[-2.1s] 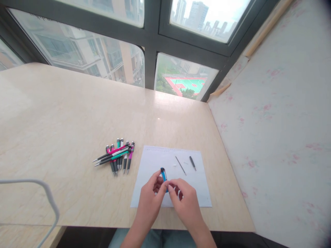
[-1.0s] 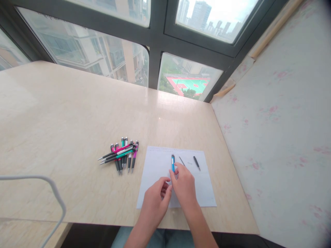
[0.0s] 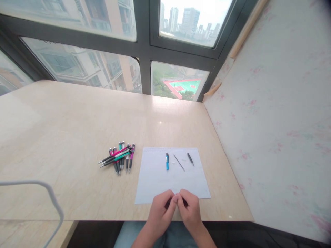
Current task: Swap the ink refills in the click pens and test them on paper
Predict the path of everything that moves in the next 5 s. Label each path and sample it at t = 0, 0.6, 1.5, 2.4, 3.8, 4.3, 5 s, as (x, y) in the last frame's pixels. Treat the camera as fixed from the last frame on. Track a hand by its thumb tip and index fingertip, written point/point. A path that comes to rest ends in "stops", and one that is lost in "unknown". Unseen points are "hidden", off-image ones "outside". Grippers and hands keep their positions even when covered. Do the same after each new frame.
left hand: (176, 196)/(173, 210) (172, 192)/(173, 196) stops
right hand: (178, 194)/(181, 208) (181, 188)/(179, 194) (183, 187)/(182, 195) (183, 187)/(182, 195) (184, 188)/(183, 196) (184, 188)/(183, 194) (183, 187)/(181, 193)

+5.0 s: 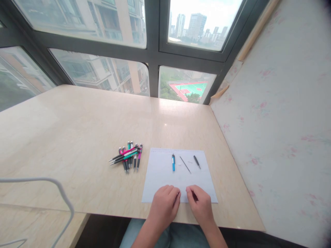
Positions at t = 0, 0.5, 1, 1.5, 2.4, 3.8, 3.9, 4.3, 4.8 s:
blue click pen barrel: (174, 163) (174, 163) (174, 163) (174, 163) hidden (174, 182) (174, 181) (172, 180) (174, 183)
small white plastic pen part: (180, 164) (180, 164) (180, 164) (180, 164) (180, 164) (183, 184) (183, 183) (182, 183) hidden
left hand: (178, 195)/(179, 199) (179, 194)/(180, 198) (179, 194)/(179, 198) (179, 194)/(179, 198) (175, 162)/(174, 158) (174, 180)/(171, 178) (174, 180)/(171, 179) (172, 180)/(169, 178) (172, 181)/(172, 179)
right hand: (189, 189)/(187, 196) (189, 189)/(187, 196) (191, 189)/(189, 197) (190, 190)/(188, 197) (183, 165)/(181, 163) (185, 186)/(182, 186) (184, 187)/(181, 186) (186, 187)/(181, 185) (183, 189)/(181, 190)

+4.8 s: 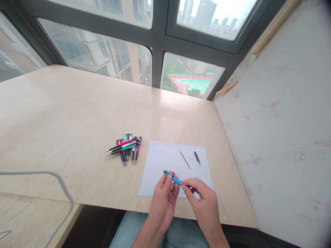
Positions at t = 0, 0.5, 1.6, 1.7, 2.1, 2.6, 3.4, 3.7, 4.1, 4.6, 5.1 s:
blue click pen barrel: (173, 178) (168, 175) (162, 172) (162, 173) (170, 177) (172, 178) (162, 173) (162, 172) (164, 173) (169, 173) (168, 171)
thin ink refill: (185, 160) (185, 160) (187, 182) (186, 182) (186, 186) (185, 187) (177, 175) (177, 174) (180, 174) (183, 175) (179, 172)
small metal pen spring: (190, 158) (190, 158) (190, 158) (190, 158) (190, 158) (190, 158) (188, 159) (187, 160) (190, 176) (190, 176) (185, 172)
left hand: (171, 176)/(171, 174) (168, 175)/(168, 170) (163, 173)/(161, 169) (164, 174)/(162, 169) (172, 179)/(168, 173) (176, 181)/(173, 175) (164, 174)/(162, 171) (165, 174)/(162, 171) (167, 174)/(165, 171) (171, 174)/(169, 172) (172, 172)/(170, 170)
right hand: (184, 186)/(181, 186) (193, 173)/(191, 171) (199, 189)/(197, 190) (199, 189)/(197, 191) (197, 192)/(193, 194) (193, 190)/(192, 199) (195, 161)/(189, 156) (191, 162)/(186, 161) (194, 179)/(194, 177) (191, 179)/(191, 177) (187, 174)/(186, 172)

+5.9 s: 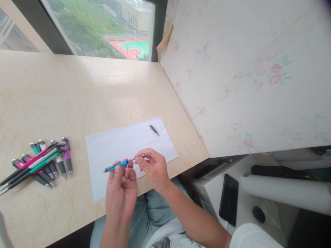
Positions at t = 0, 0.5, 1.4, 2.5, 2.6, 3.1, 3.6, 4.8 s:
black pen grip section: (154, 130) (154, 130) (154, 130) (159, 152) (157, 154) (148, 159) (147, 162) (148, 163)
left hand: (119, 165)/(120, 164) (116, 165)/(116, 165) (118, 167)/(116, 165) (120, 169)/(118, 167) (122, 169)/(119, 167) (126, 170)/(124, 166) stops
right hand: (136, 159)/(136, 158) (135, 164)/(133, 157) (163, 138)/(161, 134) (162, 155)/(160, 152) (160, 157)/(158, 154) (151, 161)/(150, 159) (150, 164)/(148, 161) (153, 160)/(155, 171)

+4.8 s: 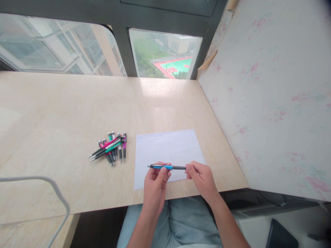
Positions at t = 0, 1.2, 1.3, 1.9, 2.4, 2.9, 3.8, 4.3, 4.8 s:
blue click pen barrel: (161, 167) (160, 165) (160, 165) (159, 165) (156, 164) (158, 166) (191, 160) (206, 153) (206, 153)
black pen grip section: (180, 168) (179, 167) (178, 167) (177, 167) (175, 167) (173, 175) (185, 178) (190, 166) (191, 165)
left hand: (166, 168)/(163, 165) (165, 167)/(163, 163) (165, 166)/(162, 163) (164, 166)/(161, 164) (162, 165)/(159, 163) (161, 167)/(161, 165) (175, 173)/(175, 173) (162, 167)/(165, 165) (163, 168)/(166, 164)
right hand: (187, 165)/(187, 178) (182, 164)/(185, 178) (182, 166)/(181, 172) (181, 165)/(183, 175) (180, 168)/(181, 176) (177, 172)/(180, 188) (195, 154)/(188, 158) (213, 147)/(210, 159) (217, 147)/(210, 154)

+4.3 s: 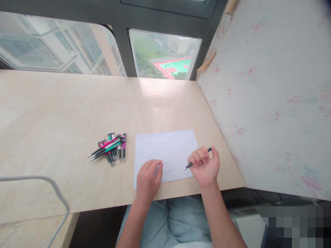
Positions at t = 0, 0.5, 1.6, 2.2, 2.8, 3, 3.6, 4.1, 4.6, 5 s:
blue click pen barrel: (204, 153) (204, 153) (192, 146) (178, 133) (178, 133) (178, 133) (178, 133) (188, 131) (187, 141) (187, 141)
black pen grip section: (189, 165) (189, 165) (175, 139) (169, 134) (169, 134) (169, 134) (169, 134) (173, 139) (182, 158) (182, 158)
left hand: (161, 167)/(164, 164) (162, 167)/(165, 164) (159, 163)/(161, 158) (159, 164)/(161, 159) (159, 164)/(161, 159) (159, 164)/(161, 159) (159, 163)/(161, 158) stops
right hand: (211, 146)/(208, 159) (215, 147)/(208, 153) (183, 137)/(175, 139) (165, 131)/(169, 137) (166, 131)/(169, 136) (166, 131)/(169, 137) (166, 131)/(169, 137) (175, 130)/(173, 132) (182, 144)/(189, 135) (182, 144)/(191, 133)

